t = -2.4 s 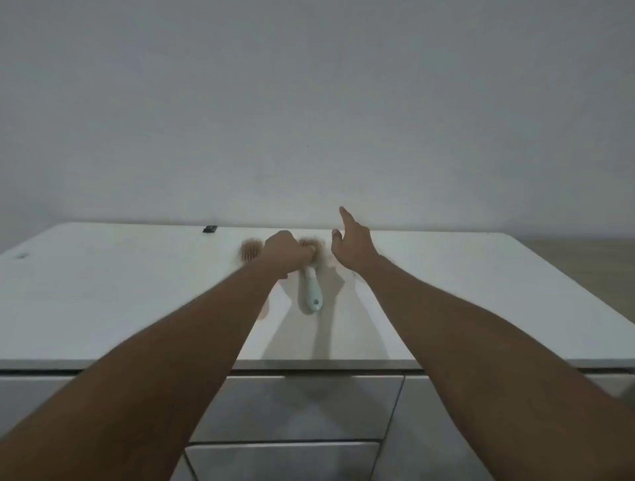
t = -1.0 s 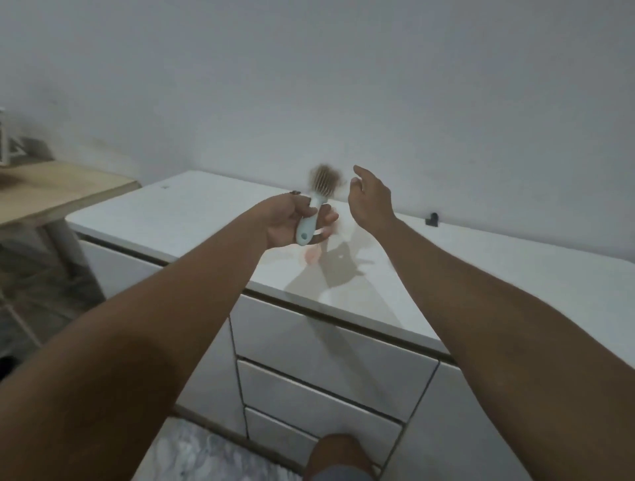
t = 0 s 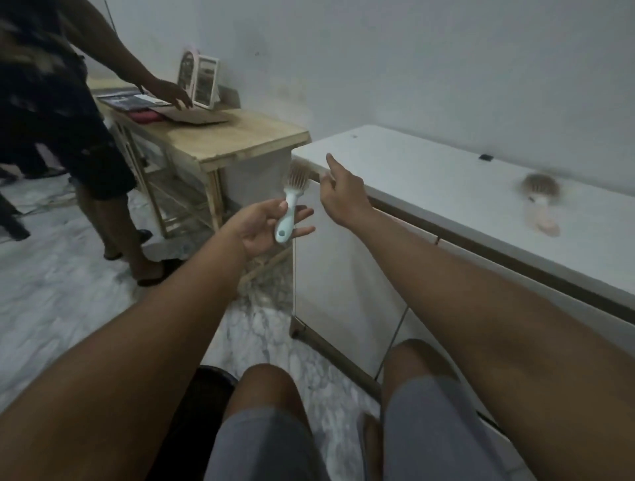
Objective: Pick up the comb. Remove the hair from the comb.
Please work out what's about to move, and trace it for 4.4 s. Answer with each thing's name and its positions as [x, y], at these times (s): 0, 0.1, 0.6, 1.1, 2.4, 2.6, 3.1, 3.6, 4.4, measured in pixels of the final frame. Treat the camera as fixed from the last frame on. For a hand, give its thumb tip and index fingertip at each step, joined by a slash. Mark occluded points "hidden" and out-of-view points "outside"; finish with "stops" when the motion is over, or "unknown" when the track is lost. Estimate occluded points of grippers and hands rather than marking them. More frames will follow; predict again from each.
mint green hairbrush: [291, 202] [284, 217] [260, 245] [189, 322] [143, 452] [157, 446] [142, 458] [154, 454] [151, 454]
clump of brown hair: [297, 177] [290, 195] [259, 219] [186, 294] [130, 427] [147, 420] [123, 439] [142, 428] [134, 435]
left hand: [291, 210]/[301, 208] [282, 224]/[293, 221] [265, 254]/[274, 246] [194, 332]/[195, 320] [148, 455]/[151, 452] [162, 450]/[165, 445] [154, 467]/[152, 460] [159, 459]/[165, 449] [157, 459]/[165, 449]
right hand: [326, 175]/[331, 159] [316, 188]/[322, 172] [280, 221]/[278, 209] [213, 289]/[210, 276] [174, 418]/[181, 399] [152, 420]/[161, 405] [198, 421]/[197, 425] [156, 426]/[169, 408] [187, 381]/[188, 388]

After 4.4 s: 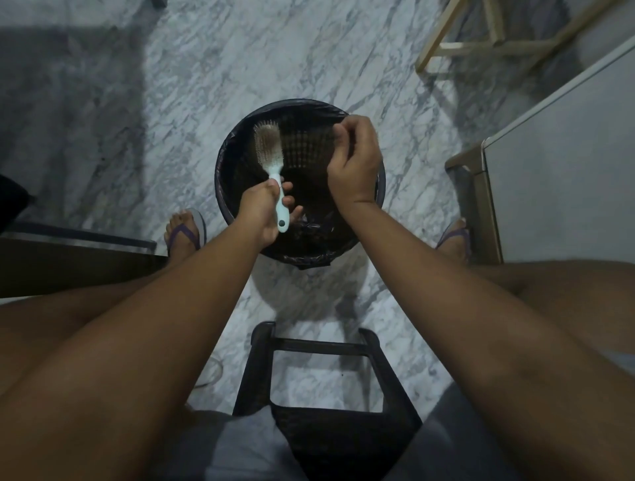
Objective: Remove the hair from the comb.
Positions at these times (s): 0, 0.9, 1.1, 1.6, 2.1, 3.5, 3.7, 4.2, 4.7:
mint green hairbrush: [274, 176] [293, 179] [293, 176] [273, 178] [286, 177] [288, 172] [281, 175] [283, 172] [297, 182]
clump of brown hair: [267, 144] [295, 143] [298, 135] [321, 145] hidden hidden hidden hidden hidden
left hand: [277, 185]/[288, 182] [291, 196]/[303, 185] [292, 195]/[305, 186] [277, 198]/[288, 184] [286, 197]/[297, 184] [287, 190]/[299, 176] [280, 193]/[292, 180] [282, 191]/[292, 176] [294, 204]/[304, 186]
right hand: [350, 128]/[345, 138] [307, 137]/[306, 137] [318, 108]/[316, 114] [347, 144]/[343, 144] [293, 153]/[300, 139] [306, 158]/[302, 152] [321, 143]/[316, 142] [324, 171]/[339, 161] [302, 130]/[305, 124]

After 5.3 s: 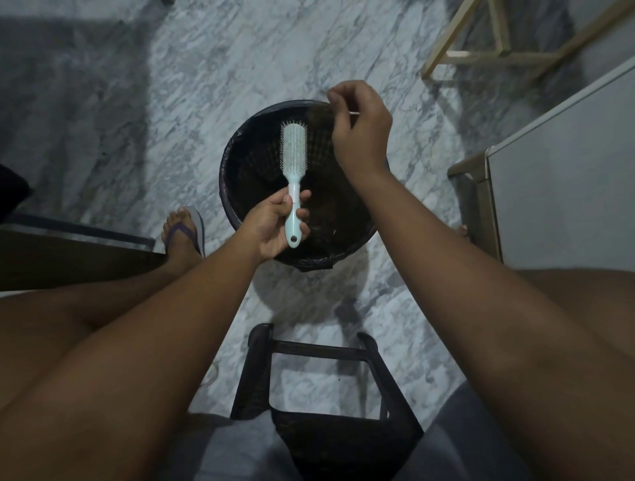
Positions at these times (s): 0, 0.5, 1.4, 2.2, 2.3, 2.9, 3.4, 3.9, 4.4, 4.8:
mint green hairbrush: [294, 183] [291, 179] [290, 179] [297, 169] [297, 169] [289, 175] [293, 177] [293, 178] [297, 171] [290, 179]
left hand: [293, 202]/[306, 191] [290, 197]/[300, 183] [291, 196]/[303, 184] [296, 188]/[308, 174] [296, 188]/[308, 175] [289, 194]/[299, 180] [294, 196]/[304, 181] [294, 197]/[303, 183] [297, 190]/[308, 175] [289, 194]/[303, 186]
right hand: [339, 96]/[336, 101] [332, 156]/[347, 132] [349, 116]/[345, 120] [320, 156]/[318, 152] [329, 163]/[323, 162] [313, 144]/[324, 159] [300, 162]/[310, 161] [323, 116]/[317, 127] [304, 135]/[310, 142] [326, 134]/[327, 142]

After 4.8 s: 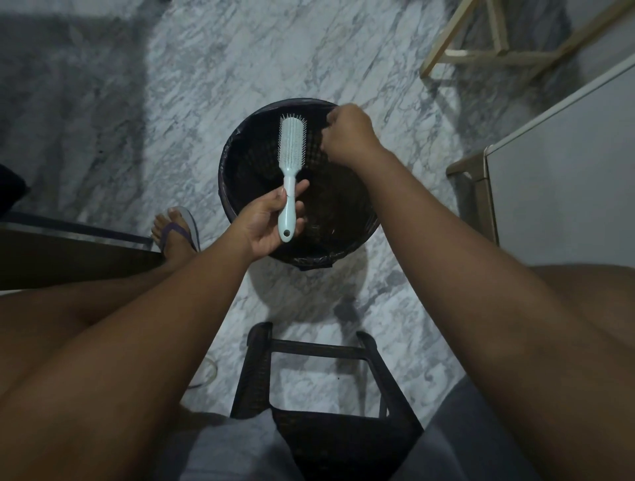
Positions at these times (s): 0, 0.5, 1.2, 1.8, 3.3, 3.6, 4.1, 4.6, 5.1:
mint green hairbrush: [290, 178] [295, 177] [286, 177] [293, 176] [299, 178] [290, 179] [288, 180] [304, 179] [302, 180]
left hand: [289, 192]/[303, 184] [292, 195]/[303, 185] [286, 193]/[296, 184] [292, 194]/[301, 183] [298, 198]/[309, 187] [291, 199]/[302, 187] [290, 197]/[299, 185] [301, 199]/[311, 188] [299, 202]/[311, 190]
right hand: [325, 132]/[327, 140] [308, 149]/[310, 153] [330, 171]/[335, 179] [285, 157]/[292, 135] [312, 134]/[320, 141] [329, 121]/[326, 138] [325, 128]/[322, 143] [298, 126]/[313, 113] [342, 117]/[333, 129]

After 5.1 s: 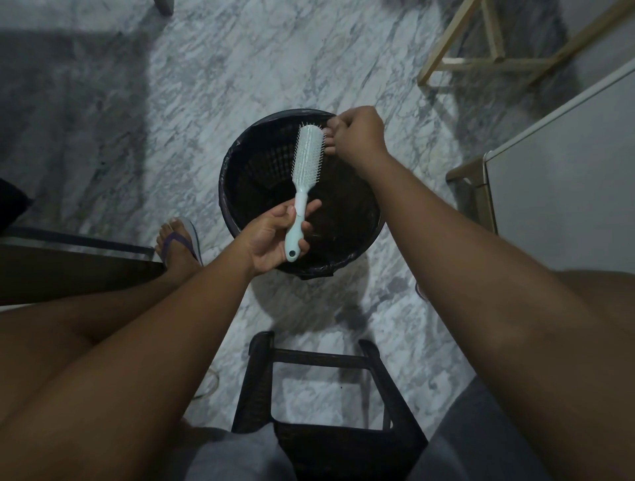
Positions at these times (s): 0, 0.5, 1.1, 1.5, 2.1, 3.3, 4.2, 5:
right hand: [341, 128]/[332, 141] [321, 155]/[325, 163] [294, 162]/[297, 141] [319, 149]/[319, 159] [306, 166]/[315, 169] [343, 143]/[333, 138] [302, 154]/[312, 140] [309, 145]/[333, 151]

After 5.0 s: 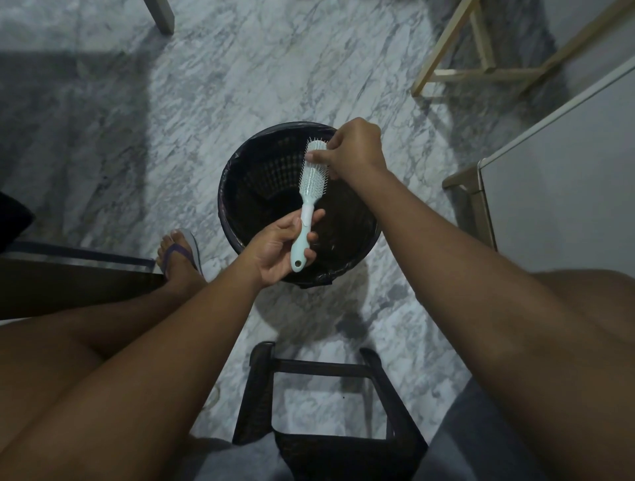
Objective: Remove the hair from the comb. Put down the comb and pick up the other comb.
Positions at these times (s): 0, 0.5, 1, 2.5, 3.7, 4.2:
left hand: [305, 225]/[319, 211] [302, 219]/[316, 204] [311, 223]/[324, 209] [301, 208]/[311, 208] unknown
right hand: [305, 156]/[329, 161] [311, 143]/[332, 168] [315, 138]/[314, 141] [335, 148]/[336, 148] unknown

